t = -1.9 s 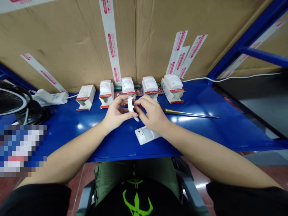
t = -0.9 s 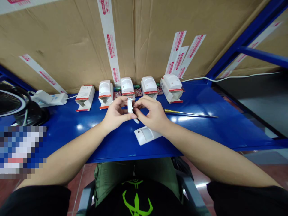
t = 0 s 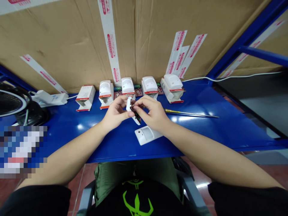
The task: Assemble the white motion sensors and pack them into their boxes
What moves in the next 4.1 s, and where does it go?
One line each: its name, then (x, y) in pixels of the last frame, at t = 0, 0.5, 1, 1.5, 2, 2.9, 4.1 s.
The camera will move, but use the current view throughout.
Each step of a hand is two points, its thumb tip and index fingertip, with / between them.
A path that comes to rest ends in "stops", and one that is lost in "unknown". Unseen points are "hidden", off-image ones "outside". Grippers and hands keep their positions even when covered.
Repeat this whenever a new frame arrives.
long black and yellow screwdriver: (177, 112) (177, 112) (177, 112) (159, 109) (172, 53) (133, 64) (118, 67)
left hand: (135, 118)/(130, 102) (128, 108)/(126, 97) (127, 120)/(129, 104) (128, 119)/(129, 106) (130, 121)/(130, 110) (129, 120)/(131, 113) (129, 120)/(130, 114)
right hand: (134, 107)/(135, 111) (132, 116)/(133, 103) (136, 119)/(133, 108) (160, 115)/(161, 112) outside (136, 32)/outside (112, 48)/(111, 23)

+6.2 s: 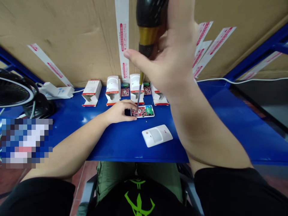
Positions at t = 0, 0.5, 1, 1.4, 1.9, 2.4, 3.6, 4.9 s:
white sensor front cover: (157, 136) (157, 136) (157, 136) (157, 136) (157, 136) (157, 136) (157, 136) (139, 111)
long black and yellow screwdriver: hidden hidden (143, 61) (139, 61) (135, 63) (132, 64) (178, 113) (192, 114)
left hand: (137, 119)/(138, 113) (136, 119)/(138, 113) (136, 119)/(138, 113) (137, 119)/(138, 112) (136, 119)/(138, 113) (137, 119)/(137, 114) (134, 118)/(137, 108) (131, 119)/(135, 108)

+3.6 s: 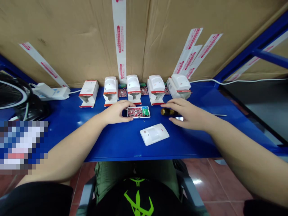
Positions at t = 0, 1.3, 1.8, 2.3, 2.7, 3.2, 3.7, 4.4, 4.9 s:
white sensor base with circuit board: (139, 112) (137, 115) (138, 115) (130, 106) (126, 103) (134, 113) (136, 115) (137, 116) (139, 115)
white sensor front cover: (154, 134) (137, 111) (138, 111) (130, 104) (131, 109) (133, 116) (135, 118) stops
long black and yellow screwdriver: (173, 112) (187, 113) stops
tiny screw: (144, 122) hidden hidden hidden hidden (148, 114) (146, 112) stops
left hand: (132, 118)/(135, 109) (129, 119)/(132, 109) (133, 121)/(133, 109) (130, 110)/(132, 101) (125, 96)/(133, 98) (139, 123)/(140, 110) (140, 124)/(145, 113) (139, 121)/(146, 114) (143, 121)/(149, 111)
right hand: (168, 117)/(159, 111) (141, 116)/(137, 109) (143, 118)/(139, 111) (145, 118)/(145, 120) (144, 118)/(143, 122) (147, 116)/(148, 114) (145, 114)/(146, 115) (143, 118)/(148, 112) (147, 114)/(150, 109)

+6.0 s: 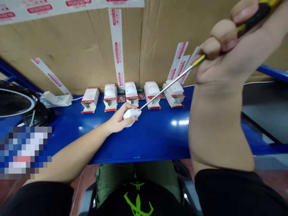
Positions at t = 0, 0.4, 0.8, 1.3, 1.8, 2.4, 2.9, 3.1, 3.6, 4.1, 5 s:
white sensor base with circuit board: (132, 116) (132, 116) (132, 115) (124, 112) (124, 112) (124, 115) (124, 116) (124, 116) (122, 116) (120, 116) (121, 120)
white sensor front cover: (131, 114) (132, 113) (131, 113) (124, 110) (124, 111) (124, 114) (124, 115) (124, 115) (122, 115) (120, 115) (121, 119)
long black and yellow screwdriver: hidden hidden hidden (178, 70) (174, 88) (174, 89) (175, 89) (175, 89) (172, 90) (173, 90) (172, 93)
left hand: (135, 119)/(134, 111) (135, 119)/(134, 112) (135, 119)/(134, 112) (127, 116)/(128, 108) (128, 115)/(129, 109) (126, 118)/(129, 111) (125, 118)/(129, 111) (125, 118)/(129, 111) (124, 118)/(128, 111) (123, 119)/(127, 113) (123, 123)/(128, 118)

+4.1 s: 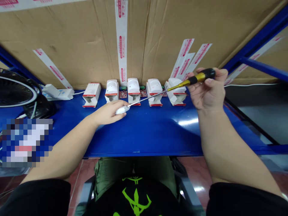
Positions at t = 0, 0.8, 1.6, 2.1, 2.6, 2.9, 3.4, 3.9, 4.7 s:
white sensor base with circuit board: (122, 111) (123, 115) (128, 114) (126, 116) stops
white sensor front cover: (122, 110) (123, 114) (129, 113) (126, 114) stops
long black and yellow screwdriver: (177, 86) (176, 89) (176, 106) (176, 115) stops
red and white sensor box: (91, 95) (91, 95) (91, 95) (91, 95) (92, 95) (92, 95) (78, 87) (121, 99) (123, 99)
left hand: (124, 113)/(128, 108) (124, 118)/(130, 113) (130, 119)/(132, 109) (115, 102)/(118, 99) (86, 99)/(90, 97) (87, 101)/(91, 95) (72, 87)/(72, 86) (122, 111)/(118, 96) (122, 103)/(124, 92)
right hand: (199, 79)/(205, 73) (191, 84)/(204, 75) unknown

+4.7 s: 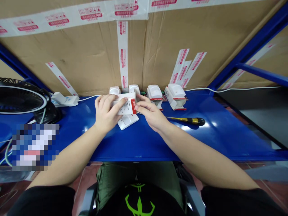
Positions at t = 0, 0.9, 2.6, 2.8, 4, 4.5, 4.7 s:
red and white sensor box: (125, 104) (100, 108) (95, 100) stops
clear plastic bag: hidden (151, 99) (156, 101) (155, 102) (149, 105) (133, 106) (131, 105)
left hand: (124, 109)/(125, 99) (101, 109)/(100, 103) (96, 104)/(93, 101) (96, 104)/(93, 100) (122, 112)/(121, 102) (124, 110)/(123, 104) (121, 105)/(117, 104)
right hand: (131, 107)/(130, 108) (157, 85)/(162, 89) (158, 85)/(164, 89) (157, 86)/(163, 89) (151, 89)/(158, 92) (141, 99)/(152, 98) (142, 102)/(149, 99)

